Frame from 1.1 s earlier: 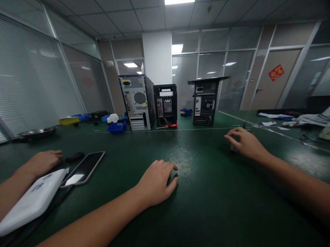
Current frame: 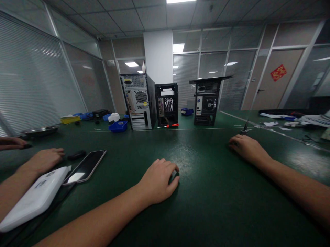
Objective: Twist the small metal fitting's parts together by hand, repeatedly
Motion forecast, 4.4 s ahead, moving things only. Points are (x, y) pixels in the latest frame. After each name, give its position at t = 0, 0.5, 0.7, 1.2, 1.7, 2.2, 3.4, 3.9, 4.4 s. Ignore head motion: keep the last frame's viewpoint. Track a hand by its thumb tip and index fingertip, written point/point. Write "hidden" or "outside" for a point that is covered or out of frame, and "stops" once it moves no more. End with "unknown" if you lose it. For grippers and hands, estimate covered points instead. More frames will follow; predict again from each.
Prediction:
small round metal fitting: hidden hidden hidden (237, 147) (237, 146) (237, 146) (237, 144) (211, 150) (183, 181)
right hand: (231, 146)/(229, 145) (229, 147)/(229, 146) (234, 144)/(232, 142) (241, 138)/(239, 134) (239, 141)/(235, 138) (238, 142)/(235, 140) (232, 148)/(231, 139) (211, 153)/(203, 140) (194, 188)/(175, 177)

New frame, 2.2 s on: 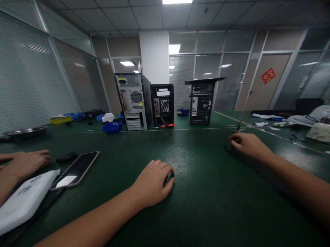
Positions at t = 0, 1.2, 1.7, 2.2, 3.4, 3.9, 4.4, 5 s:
small round metal fitting: (230, 146) (231, 144) (206, 150) (178, 182) hidden (215, 149) hidden hidden
left hand: (175, 180)/(175, 176) (173, 181)/(174, 177) (175, 178)/(175, 174) (172, 182)/(176, 180) (181, 184)/(181, 188) (175, 179)/(173, 184) (174, 179)/(175, 179) (173, 181)/(174, 181)
right hand: (231, 142)/(229, 140) (226, 148)/(225, 139) (205, 153)/(198, 140) (189, 189)/(170, 178) (185, 184)/(182, 182) (207, 151)/(208, 149) (183, 173)/(182, 173) (222, 141)/(221, 142)

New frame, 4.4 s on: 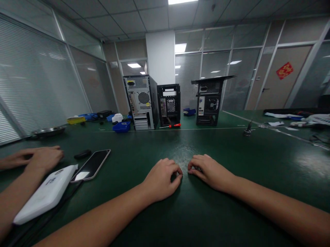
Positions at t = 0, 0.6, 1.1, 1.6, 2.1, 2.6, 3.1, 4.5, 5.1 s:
small round metal fitting: hidden hidden (238, 147) (238, 147) (238, 147) (233, 144) (192, 169) hidden (234, 147)
right hand: (190, 172)/(189, 171) (230, 141)/(230, 142) (233, 135)/(233, 135) (239, 141)/(236, 139) (239, 142)/(238, 142) (231, 150)/(226, 139) (198, 174)/(186, 165) (215, 146)/(214, 147) (231, 135)/(231, 133)

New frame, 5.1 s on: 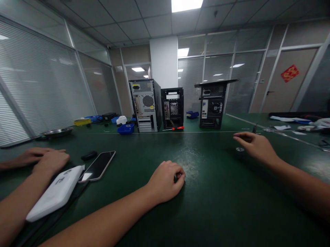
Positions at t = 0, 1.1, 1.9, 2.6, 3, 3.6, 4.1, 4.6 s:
small round metal fitting: (240, 151) (239, 151) (238, 150) hidden hidden (192, 176) (209, 160) hidden
small dark metal fitting part: (177, 177) (177, 178) (178, 178) (177, 178) (177, 178) (180, 183) (176, 177) (179, 181)
left hand: (185, 177)/(184, 179) (185, 177)/(186, 180) (185, 178)/(185, 180) (185, 178)/(185, 181) (185, 178)/(186, 180) (190, 183)/(189, 187) (186, 176)/(188, 174) (193, 183)/(188, 187)
right hand: (236, 138)/(236, 137) (238, 147)/(240, 147) (239, 146)/(239, 148) (226, 154)/(224, 151) (219, 155)/(213, 152) (193, 182)/(186, 172) (208, 163)/(201, 155) (195, 181)/(191, 182)

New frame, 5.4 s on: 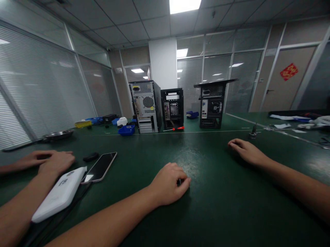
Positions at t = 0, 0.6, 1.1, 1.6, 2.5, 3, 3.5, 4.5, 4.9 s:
small round metal fitting: hidden hidden (233, 150) (232, 150) (233, 150) (232, 150) (233, 151) (193, 180) hidden
small dark metal fitting part: (180, 182) (180, 181) (180, 182) (180, 182) (180, 182) (179, 181) (180, 182) (181, 176) (181, 174)
left hand: (191, 181)/(186, 188) (191, 180)/(186, 188) (191, 181)/(187, 188) (191, 181)/(186, 188) (191, 181)/(187, 187) (190, 181)/(186, 188) (191, 181)/(187, 188) (191, 179)/(190, 178) (189, 178)/(188, 176)
right hand: (231, 143)/(229, 145) (229, 155)/(227, 152) (233, 145)/(234, 147) (233, 144)/(233, 144) (231, 145)/(233, 145) (230, 145)/(234, 147) (232, 145)/(231, 145) (200, 184)/(185, 175) (206, 173)/(189, 165)

